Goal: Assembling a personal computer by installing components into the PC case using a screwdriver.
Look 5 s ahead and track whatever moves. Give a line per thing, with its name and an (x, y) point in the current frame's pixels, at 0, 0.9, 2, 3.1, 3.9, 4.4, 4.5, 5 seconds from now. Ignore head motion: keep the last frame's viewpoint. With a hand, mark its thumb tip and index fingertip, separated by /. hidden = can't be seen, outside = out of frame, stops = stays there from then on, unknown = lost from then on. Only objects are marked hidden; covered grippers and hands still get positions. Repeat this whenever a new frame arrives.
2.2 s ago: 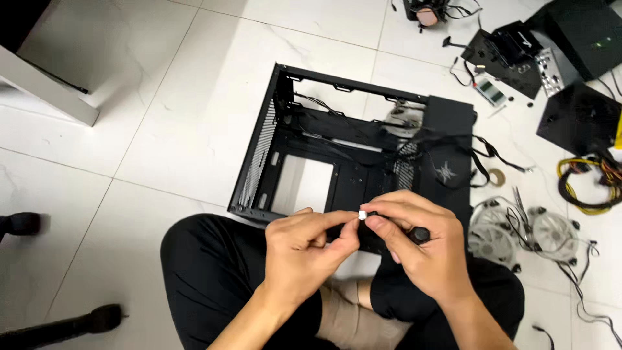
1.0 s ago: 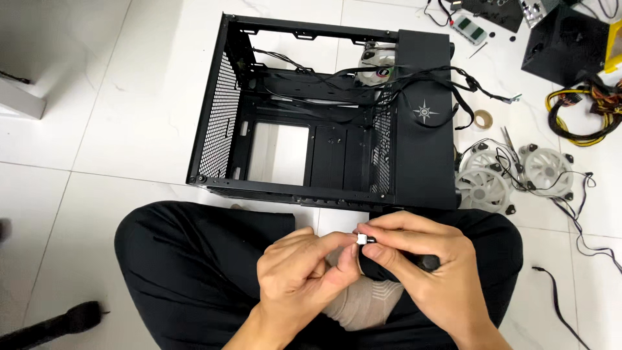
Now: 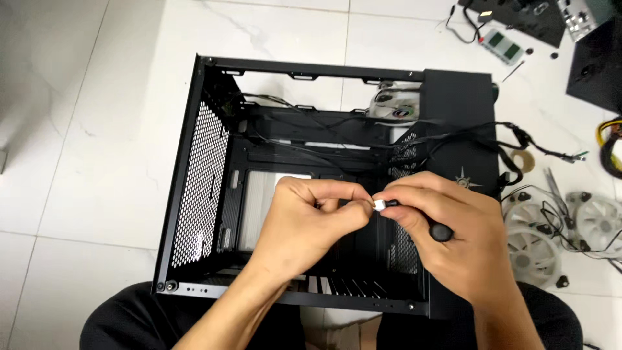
black-handled screwdriver: (439, 231) (441, 261) (433, 261) (421, 254) (461, 253) (471, 266) (471, 266) (447, 274)
small black plastic clip: (391, 203) (390, 227) (382, 232) (373, 219) (398, 229) (392, 231) (391, 235) (369, 273)
white adhesive backing paper: (379, 204) (383, 226) (376, 232) (364, 217) (388, 227) (384, 226) (382, 226) (329, 182)
left hand: (370, 205)/(375, 208) (380, 239)/(379, 231) (373, 241)/(375, 237) (359, 219)/(354, 219) (372, 235)/(378, 228) (366, 220)/(374, 232) (364, 218)/(372, 230) (318, 186)/(323, 189)
right hand: (385, 204)/(381, 200) (388, 222)/(393, 221) (384, 229)/(386, 230) (374, 223)/(370, 214) (386, 230)/(385, 223) (392, 234)/(387, 225) (392, 237)/(387, 227) (375, 273)/(383, 238)

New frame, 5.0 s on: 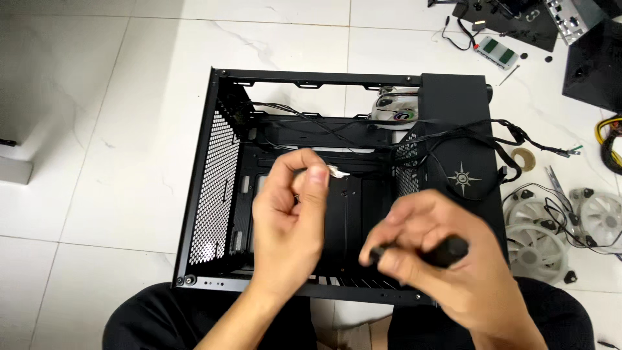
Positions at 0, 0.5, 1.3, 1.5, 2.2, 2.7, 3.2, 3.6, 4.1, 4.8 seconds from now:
black-handled screwdriver: (447, 251) (459, 251) (486, 224) (444, 228) (316, 138) (262, 126) (292, 109) (294, 102) (296, 100) (292, 94)
small black plastic clip: (376, 255) (383, 238) (421, 196) (384, 206) (276, 144) (233, 144) (232, 145) stops
white adhesive backing paper: (336, 172) (317, 175) hidden hidden hidden hidden hidden hidden hidden hidden
left hand: (327, 176)/(331, 179) (311, 169)/(298, 199) (286, 174)/(279, 202) (294, 201)/(278, 203) (267, 150)/(280, 161) (225, 141)/(247, 149) (233, 139)/(250, 151) (235, 142)/(252, 152) (227, 141)/(243, 150) (231, 145)/(246, 152)
right hand: (381, 254)/(388, 222) (385, 241)/(404, 218) (434, 201)/(417, 197) (393, 213)/(378, 204) (282, 146)/(284, 136) (246, 123)/(237, 114) (244, 114)/(241, 109) (251, 117)/(242, 110) (257, 122)/(251, 119) (249, 116)/(248, 114)

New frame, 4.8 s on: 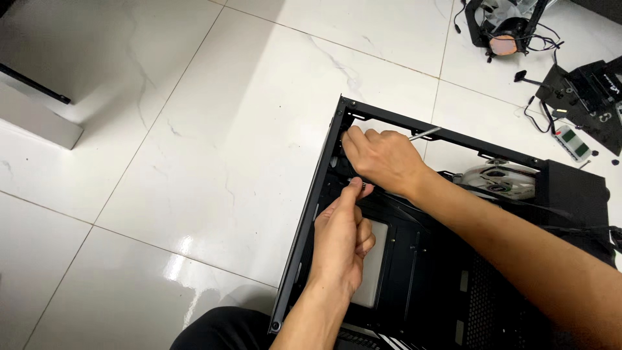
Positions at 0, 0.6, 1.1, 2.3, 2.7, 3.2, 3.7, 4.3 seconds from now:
black-handled screwdriver: (412, 138) (408, 133) (385, 175) (370, 155) (362, 159) (414, 174) (381, 207) (431, 180)
small black plastic clip: (363, 186) (358, 185) (360, 185) (350, 136) (344, 137) hidden hidden hidden
small silver screw: hidden hidden hidden hidden hidden (353, 202) (369, 195) (390, 187)
left hand: (362, 180)/(373, 192) (358, 184)/(370, 188) (354, 185)/(366, 183) (351, 191)/(349, 194) (351, 191)/(349, 196) (346, 198)/(353, 181) (343, 188)/(360, 178) (391, 190)/(388, 178)
right hand: (356, 145)/(355, 143) (352, 147)/(359, 155) (379, 167)/(360, 154) (353, 139)/(350, 136) (348, 143)/(344, 135) (386, 169)/(381, 160) (363, 204)/(355, 200) (392, 182)/(392, 176)

